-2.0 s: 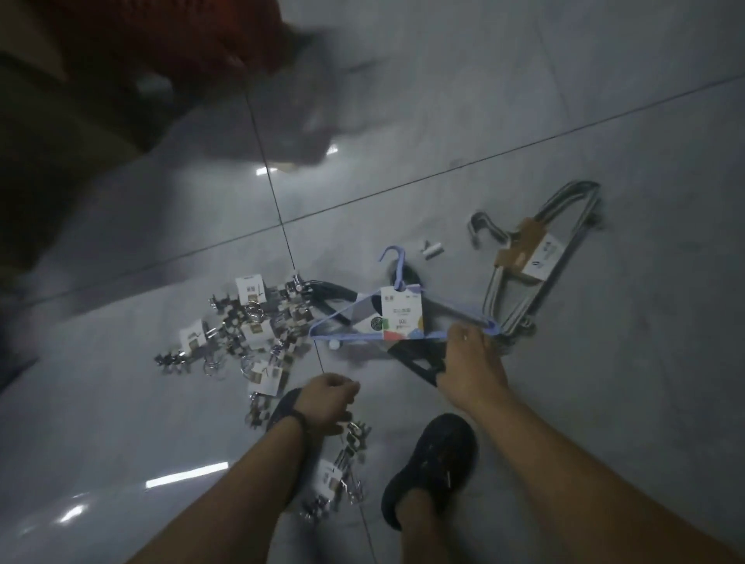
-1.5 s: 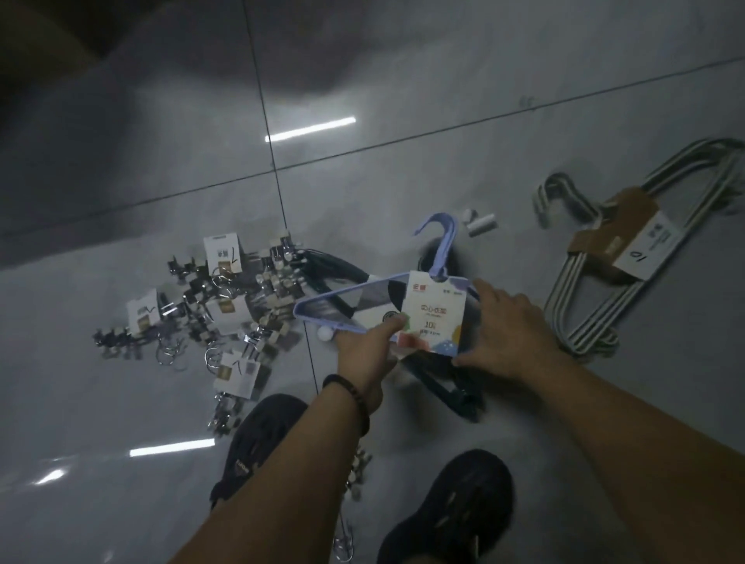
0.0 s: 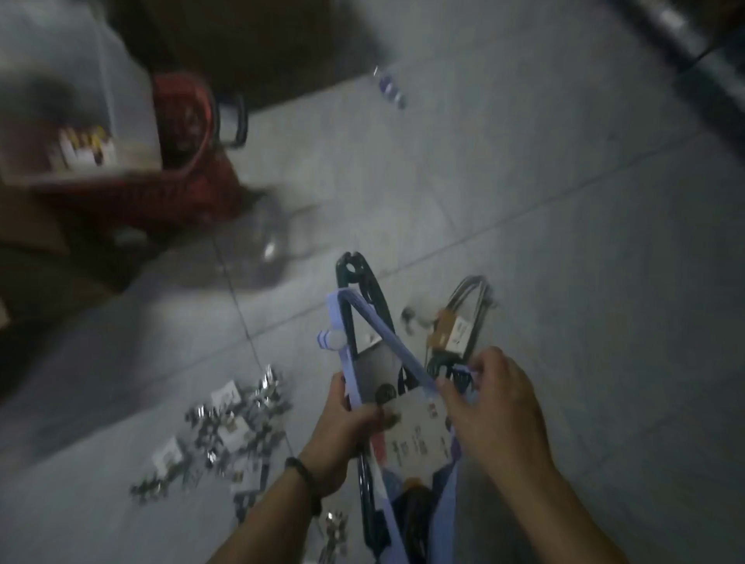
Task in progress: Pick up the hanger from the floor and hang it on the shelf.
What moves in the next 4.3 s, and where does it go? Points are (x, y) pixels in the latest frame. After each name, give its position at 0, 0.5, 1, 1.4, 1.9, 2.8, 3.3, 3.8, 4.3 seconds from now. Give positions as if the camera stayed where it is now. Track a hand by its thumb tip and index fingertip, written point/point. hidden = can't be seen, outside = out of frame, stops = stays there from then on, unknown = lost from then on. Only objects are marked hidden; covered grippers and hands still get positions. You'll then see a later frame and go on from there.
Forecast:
light blue hanger bundle: (413, 440) outside hidden hidden hidden hidden hidden hidden hidden

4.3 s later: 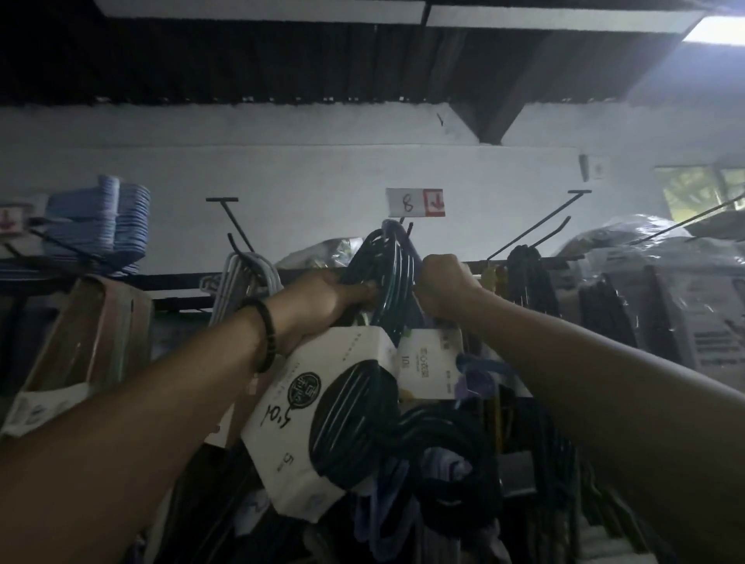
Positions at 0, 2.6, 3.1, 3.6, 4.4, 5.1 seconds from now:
light blue hanger bundle: (428, 365) (422, 380) stops
dark green hanger bundle: (332, 407) (547, 366) (558, 341) stops
left hand: (381, 282)/(379, 301) (563, 344)/(542, 286) unknown

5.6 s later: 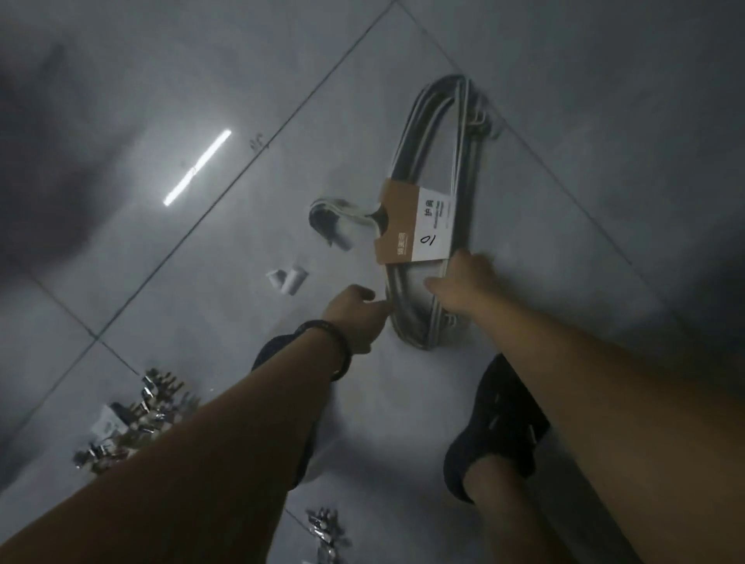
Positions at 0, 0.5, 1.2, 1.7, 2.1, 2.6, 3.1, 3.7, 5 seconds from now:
gray hanger bundle with brown label: (417, 223) (457, 253) hidden hidden hidden hidden hidden hidden hidden
left hand: (391, 302)/(373, 296) (418, 326)/(394, 318) unknown
right hand: (425, 281)/(445, 268) (466, 331)/(461, 341) unknown

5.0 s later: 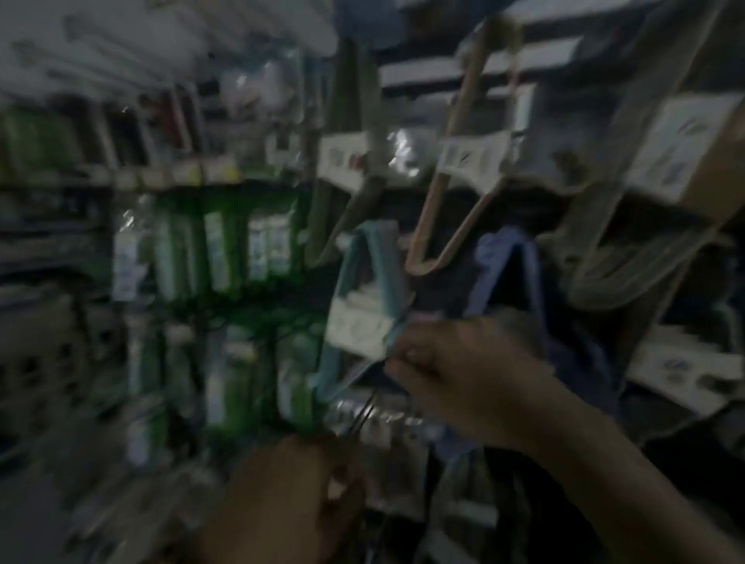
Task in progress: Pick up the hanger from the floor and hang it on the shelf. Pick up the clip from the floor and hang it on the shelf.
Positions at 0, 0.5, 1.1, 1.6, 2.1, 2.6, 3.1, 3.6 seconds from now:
right hand: (382, 359)/(392, 363) outside outside outside outside outside outside outside

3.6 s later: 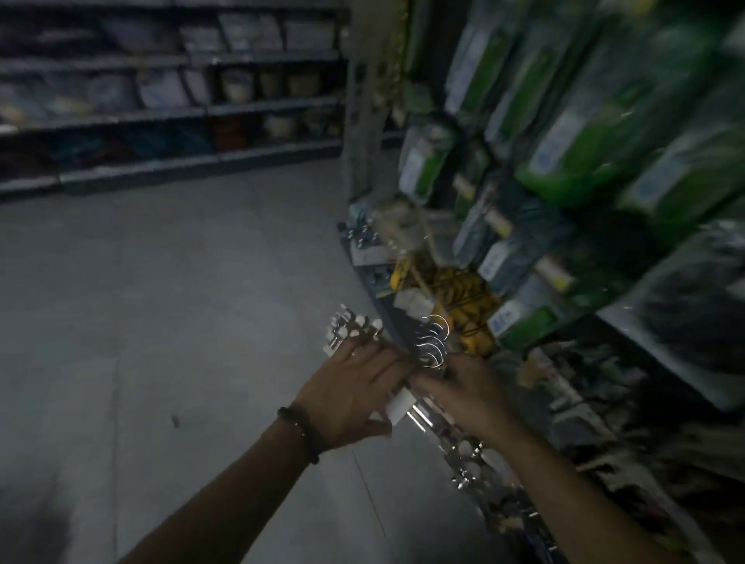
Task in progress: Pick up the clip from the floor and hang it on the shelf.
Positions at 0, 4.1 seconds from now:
metal clip hanger pack: (410, 401) outside
metal clip hanger pack: (393, 401) outside
left hand: (393, 432)/(408, 363) outside
right hand: (410, 374)/(421, 388) outside

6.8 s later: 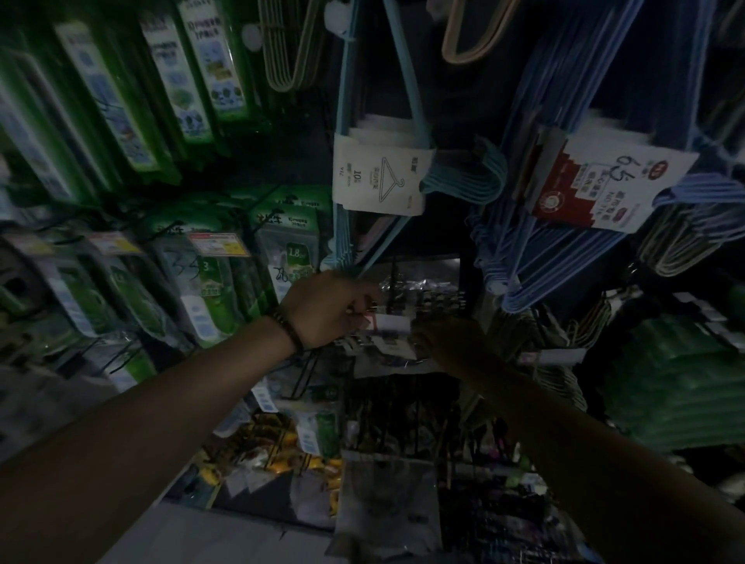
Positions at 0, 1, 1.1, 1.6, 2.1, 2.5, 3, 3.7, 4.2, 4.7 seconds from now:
left hand: (369, 320)/(383, 299) (297, 526)/(292, 521) outside unknown

